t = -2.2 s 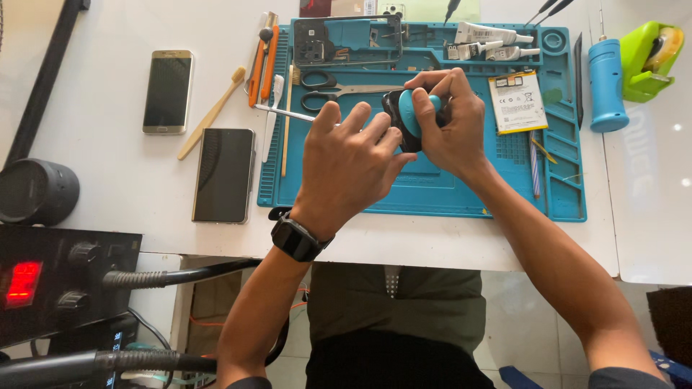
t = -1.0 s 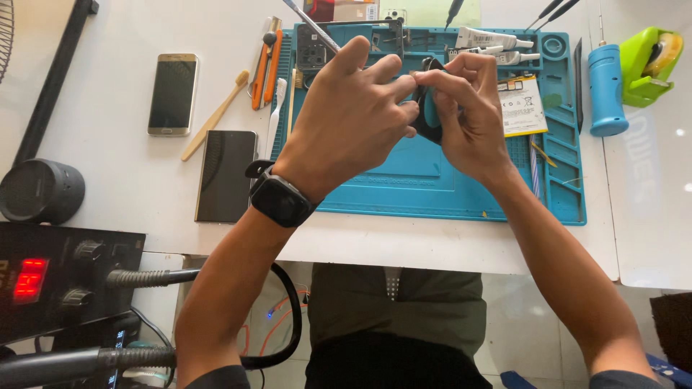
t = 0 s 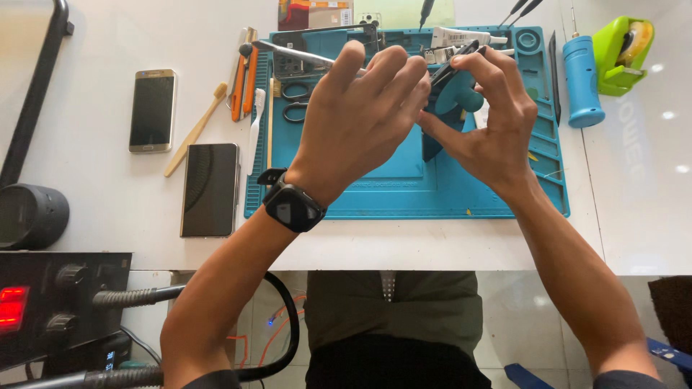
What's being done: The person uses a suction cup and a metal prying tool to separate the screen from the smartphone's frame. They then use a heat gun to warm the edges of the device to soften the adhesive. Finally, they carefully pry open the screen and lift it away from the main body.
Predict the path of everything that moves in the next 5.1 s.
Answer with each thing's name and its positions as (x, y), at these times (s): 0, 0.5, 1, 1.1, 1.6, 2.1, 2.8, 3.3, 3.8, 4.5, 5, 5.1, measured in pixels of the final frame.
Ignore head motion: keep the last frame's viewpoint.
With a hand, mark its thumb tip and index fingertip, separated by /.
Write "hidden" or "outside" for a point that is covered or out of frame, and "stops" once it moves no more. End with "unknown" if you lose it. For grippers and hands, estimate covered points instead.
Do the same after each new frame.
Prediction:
black smartphone: (446, 99) (446, 99) (448, 98) (450, 98) (455, 99) (462, 106) stops
teal suction cup: (461, 97) (463, 99) (465, 102) (466, 104) (468, 107) (474, 115) (472, 116) (472, 114) stops
thin metal pry tool: (322, 61) (326, 146) (341, 183) (343, 184) (353, 187) (355, 189) (352, 181) (346, 182) (340, 182) (337, 177) stops
left hand: (415, 75)/(406, 81) (416, 95)/(409, 84) (420, 106)/(414, 93) (421, 107)/(415, 93) (421, 109)/(424, 89) (433, 119)/(433, 99) (426, 116)/(429, 94) (414, 116)/(423, 95) (412, 114)/(421, 94) stops
right hand: (414, 108)/(454, 63) (419, 107)/(454, 69) (422, 107)/(460, 73) (423, 110)/(463, 71) (430, 106)/(471, 76) (435, 110)/(479, 83) (430, 109)/(477, 84) (434, 110)/(473, 85) (431, 108)/(470, 82) stops

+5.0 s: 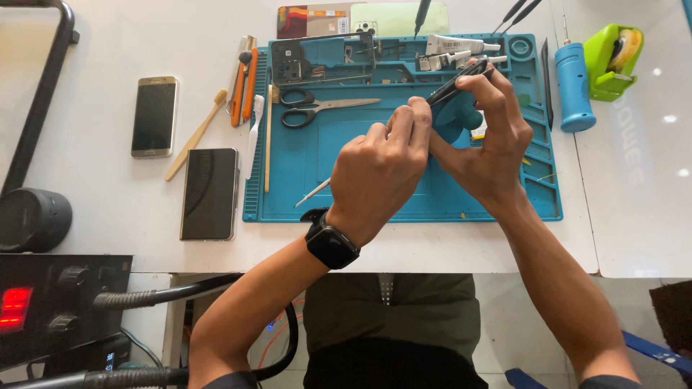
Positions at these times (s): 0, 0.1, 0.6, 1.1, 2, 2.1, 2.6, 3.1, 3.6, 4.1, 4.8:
black smartphone: (450, 110) (449, 111) (449, 109) (448, 111) (447, 113) (448, 115) (439, 119) (438, 117) (438, 117) (438, 120) (438, 123)
thin metal pry tool: (332, 180) (331, 181) (333, 180) (337, 181) (332, 160) (332, 159) (334, 166) (337, 176) (340, 180) (341, 185) (343, 186)
left hand: (407, 115)/(411, 98) (406, 116)/(411, 98) (406, 119)/(412, 103) (410, 126)/(415, 115) (416, 118)/(419, 110) (412, 118)/(420, 103) (407, 122)/(418, 110) (400, 129)/(410, 115) (400, 136)/(409, 123) (401, 139)/(409, 129) (407, 149)/(409, 142)
right hand: (424, 118)/(459, 87) (425, 116)/(458, 86) (423, 117)/(460, 83) (425, 127)/(466, 79) (431, 99)/(454, 97) (432, 95)/(454, 93) (428, 95)/(443, 88) (419, 97)/(437, 83) stops

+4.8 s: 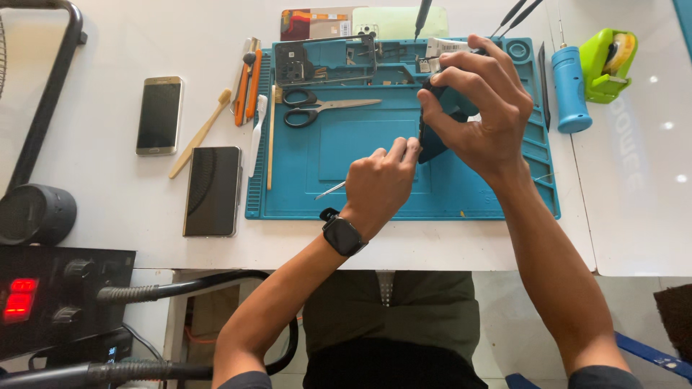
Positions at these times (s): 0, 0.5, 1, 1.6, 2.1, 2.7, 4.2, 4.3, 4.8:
black smartphone: (439, 121) (440, 121) (440, 120) (447, 117) (443, 116) (439, 116) (401, 109) (398, 109) (388, 108)
thin metal pry tool: (346, 183) (339, 180) (313, 151) (364, 122) stops
left hand: (408, 148)/(410, 141) (418, 150)/(401, 148) (361, 127)/(374, 110) (423, 135)/(429, 70) (428, 143)/(449, 93) (427, 140)/(446, 92) (398, 146)/(402, 74) (396, 147)/(399, 76) (389, 143)/(388, 74)
right hand: (422, 92)/(438, 82) (426, 88)/(443, 75) (428, 88)/(451, 78) (451, 82)/(472, 71) (457, 87)/(476, 72) (461, 95)/(465, 74) (480, 135)/(498, 66) (485, 133)/(502, 64) (487, 130)/(504, 63)

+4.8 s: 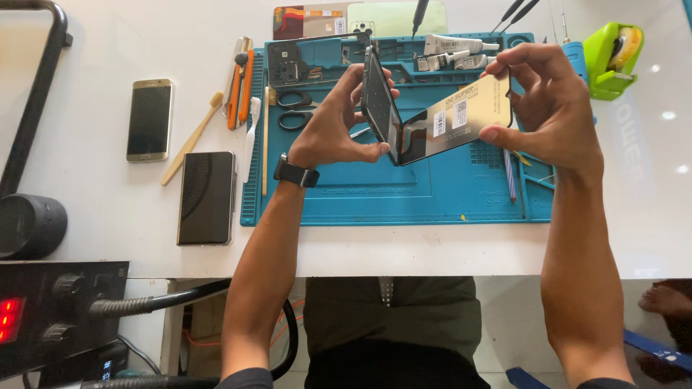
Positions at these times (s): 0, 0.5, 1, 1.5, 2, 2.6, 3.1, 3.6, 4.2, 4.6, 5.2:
black smartphone: (385, 112) (377, 114) (370, 117) (363, 120) (370, 117) (404, 119) (397, 116) (402, 135) (408, 141) (413, 133) (412, 135)
teal suction cup: hidden hidden hidden hidden hidden (422, 95) (432, 93) (437, 117) (442, 144) (446, 146) (445, 156)
left hand: (387, 148)/(385, 76) (378, 152)/(379, 79) (370, 155)/(373, 89) (361, 159)/(370, 94) (367, 153)/(375, 86) (386, 123)/(418, 100) (390, 89)/(416, 124) (402, 149)/(422, 99) (406, 130)/(397, 147) (365, 133)/(396, 75) (387, 172)/(400, 87)
right hand: (489, 134)/(507, 64) (499, 135)/(513, 65) (503, 138)/(513, 70) (506, 142)/(514, 72) (495, 142)/(511, 71) (410, 68)/(440, 35) (421, 121)/(462, 36) (395, 164)/(381, 113) (396, 181)/(405, 109) (402, 176)/(419, 96) (410, 179)/(417, 101)

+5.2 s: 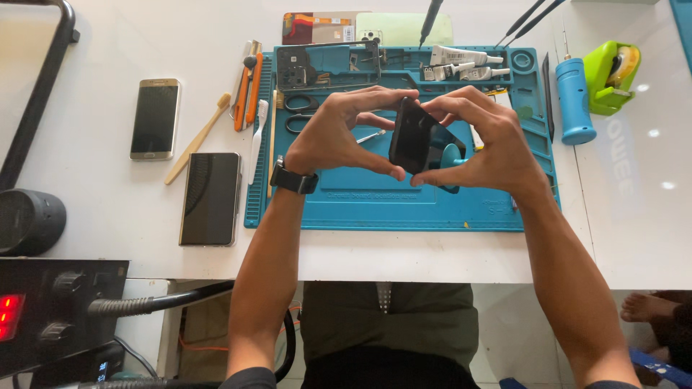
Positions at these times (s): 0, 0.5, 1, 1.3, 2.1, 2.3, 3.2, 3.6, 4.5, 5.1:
black smartphone: (422, 142) (425, 143) (416, 138) (415, 139) (421, 139) (418, 138) (416, 138) (422, 148) (401, 186) (401, 186)
teal suction cup: (454, 163) (458, 160) (442, 160) (440, 159) (455, 159) (455, 157) (448, 161) (456, 160) (441, 186) (441, 186)
left hand: (396, 177)/(413, 95) (401, 178)/(414, 93) (398, 172)/(409, 91) (397, 170)/(407, 89) (399, 172)/(409, 87) (395, 170)/(406, 87) (399, 175)/(408, 86) (380, 184)/(381, 81) (62, 307)/(4, 298) outside
right hand: (418, 185)/(427, 109) (421, 185)/(430, 109) (429, 195)/(421, 104) (444, 171)/(431, 125) (422, 183)/(425, 110) (420, 182)/(423, 108) (420, 184)/(420, 108) (422, 186)/(413, 117) (297, 188)/(278, 137) outside/(20, 371)

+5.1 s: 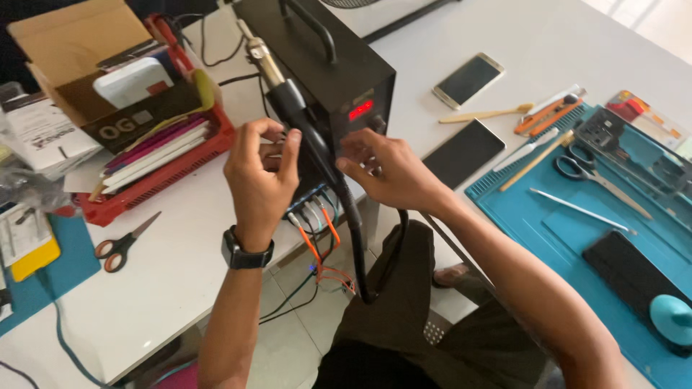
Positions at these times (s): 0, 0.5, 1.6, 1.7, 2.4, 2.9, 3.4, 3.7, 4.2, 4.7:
teal suction cup: (673, 319) (673, 319) (673, 319) (673, 319) (690, 316) (691, 314) (684, 316) (690, 316) outside (691, 314)
black heat gun with hose: (292, 110) (290, 106) (551, 139) (594, 146) (641, 157) (640, 160) (641, 163) (640, 167) (634, 168) (630, 165)
left hand: (293, 131)/(278, 128) (292, 139)/(288, 123) (551, 149)/(534, 130) (593, 145)/(574, 133) (681, 140)/(657, 145) (681, 153)/(653, 154) (682, 158)/(652, 159) (681, 162)/(652, 163) (674, 162)/(647, 161) (668, 156)/(640, 157)
right hand: (342, 167)/(344, 145) (325, 172)/(321, 159) (666, 225)/(677, 221) (676, 258)/outside (643, 323)/(667, 283) (639, 321)/(675, 282) (636, 322)/(667, 288) (637, 323)/(671, 287) stops

